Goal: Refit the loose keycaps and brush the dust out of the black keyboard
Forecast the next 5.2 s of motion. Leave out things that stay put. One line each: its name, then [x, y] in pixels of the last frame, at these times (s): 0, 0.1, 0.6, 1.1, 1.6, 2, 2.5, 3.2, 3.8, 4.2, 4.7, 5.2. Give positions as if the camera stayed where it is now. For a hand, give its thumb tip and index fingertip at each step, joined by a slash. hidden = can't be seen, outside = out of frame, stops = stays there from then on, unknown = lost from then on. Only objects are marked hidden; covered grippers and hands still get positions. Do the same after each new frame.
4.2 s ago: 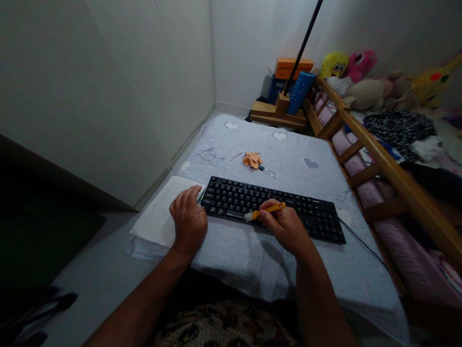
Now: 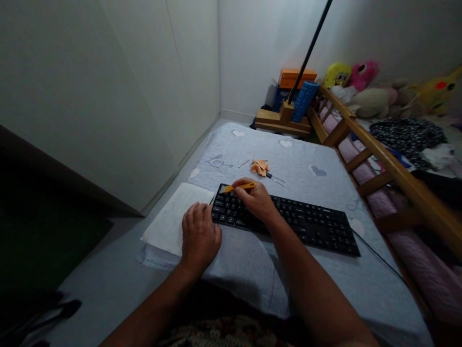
small orange-handled brush: [238, 188] [235, 187] [240, 188] [258, 188] [263, 192] [259, 193] [288, 192] [292, 195] [298, 197] [296, 199] [316, 202] [321, 203]
left hand: [214, 222]/[213, 207] [214, 223]/[213, 207] [214, 223]/[213, 208] [214, 224]/[214, 208] [218, 226]/[220, 211] [219, 227]/[222, 210] [218, 225]/[220, 208] [215, 224]/[213, 210] stops
right hand: [236, 188]/[231, 189] [234, 189]/[229, 189] [239, 188]/[235, 190] [255, 188]/[251, 192] [262, 190]/[259, 194] [258, 190]/[256, 195] [285, 191]/[280, 194] [291, 193]/[288, 198] [299, 195]/[296, 200] [297, 198]/[293, 203] [313, 199]/[309, 203] [320, 200]/[315, 202]

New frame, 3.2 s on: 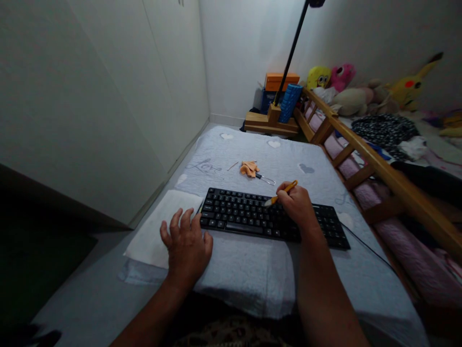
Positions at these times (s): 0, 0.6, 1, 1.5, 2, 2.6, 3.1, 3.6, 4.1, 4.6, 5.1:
small orange-handled brush: [281, 194] [286, 195] [285, 198] [304, 199] [309, 200] [310, 201] [281, 198] [281, 204] [277, 202] [253, 198] [222, 192]
right hand: [280, 192]/[277, 197] [287, 193]/[285, 199] [285, 196]/[282, 202] [301, 197]/[298, 201] [308, 197]/[303, 200] [309, 196]/[306, 201] [278, 199]/[274, 199] [278, 202]/[274, 207] [273, 196]/[272, 205] [248, 197]/[247, 199] [218, 194]/[217, 194]

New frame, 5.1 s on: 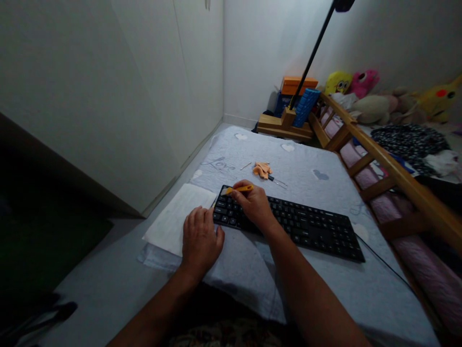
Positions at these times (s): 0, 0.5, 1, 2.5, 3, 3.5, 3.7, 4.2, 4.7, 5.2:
small orange-handled brush: [237, 190] [237, 194] [242, 194] [252, 197] [267, 197] [280, 201] [277, 201] [294, 203] [293, 206] [314, 210]
right hand: [233, 191]/[232, 191] [233, 194]/[232, 198] [238, 194]/[237, 197] [253, 196]/[250, 198] [265, 197]/[262, 199] [279, 200]/[276, 204] [275, 200]/[272, 203] [289, 202]/[287, 205] [293, 204]/[290, 208] [313, 208]/[310, 212]

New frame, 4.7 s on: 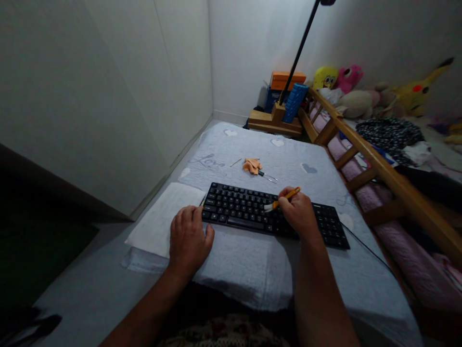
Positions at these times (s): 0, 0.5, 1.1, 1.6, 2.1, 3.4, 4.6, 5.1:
small orange-handled brush: [282, 200] [302, 203] [305, 205] [316, 206] [312, 203] [316, 216] [304, 213] [296, 212]
right hand: [282, 198]/[279, 202] [301, 201]/[298, 205] [304, 203]/[301, 207] [314, 205]/[310, 208] [309, 205]/[303, 203] [314, 214]/[307, 218] [302, 212]/[294, 216] [294, 211]/[287, 216]

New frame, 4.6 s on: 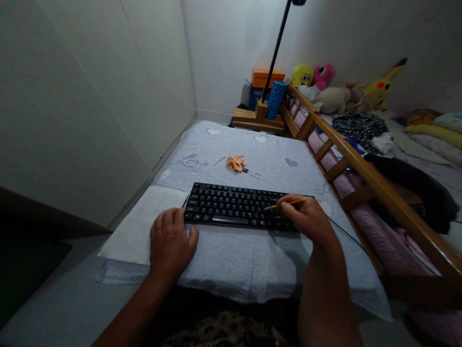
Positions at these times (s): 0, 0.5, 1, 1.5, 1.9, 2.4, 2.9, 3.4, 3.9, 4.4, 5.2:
small orange-handled brush: [284, 204] [277, 204] [280, 199] [285, 215] [283, 209] [289, 210] [289, 216] [303, 219] [303, 221] [281, 213] [286, 221]
right hand: [282, 203]/[276, 208] [275, 204]/[269, 209] [277, 199]/[271, 200] [283, 214]/[277, 223] [280, 210]/[273, 212] [286, 212]/[280, 214] [286, 219]/[278, 220] [298, 220]/[291, 223] [301, 223]/[294, 227] [277, 214]/[271, 216] [281, 220]/[277, 226]

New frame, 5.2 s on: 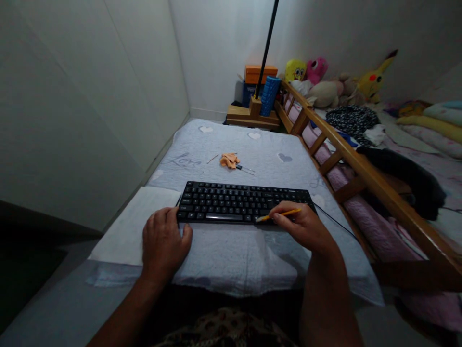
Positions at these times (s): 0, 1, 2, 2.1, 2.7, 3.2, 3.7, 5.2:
small orange-handled brush: [279, 215] [260, 196] [264, 199] [266, 202] [270, 201] [272, 212] [258, 196] [253, 202]
right hand: [273, 215]/[269, 220] [257, 196]/[251, 197] [260, 199]/[255, 201] [261, 202]/[257, 205] [266, 202]/[261, 204] [266, 210]/[263, 219] [253, 197]/[248, 198] [248, 203]/[247, 209]

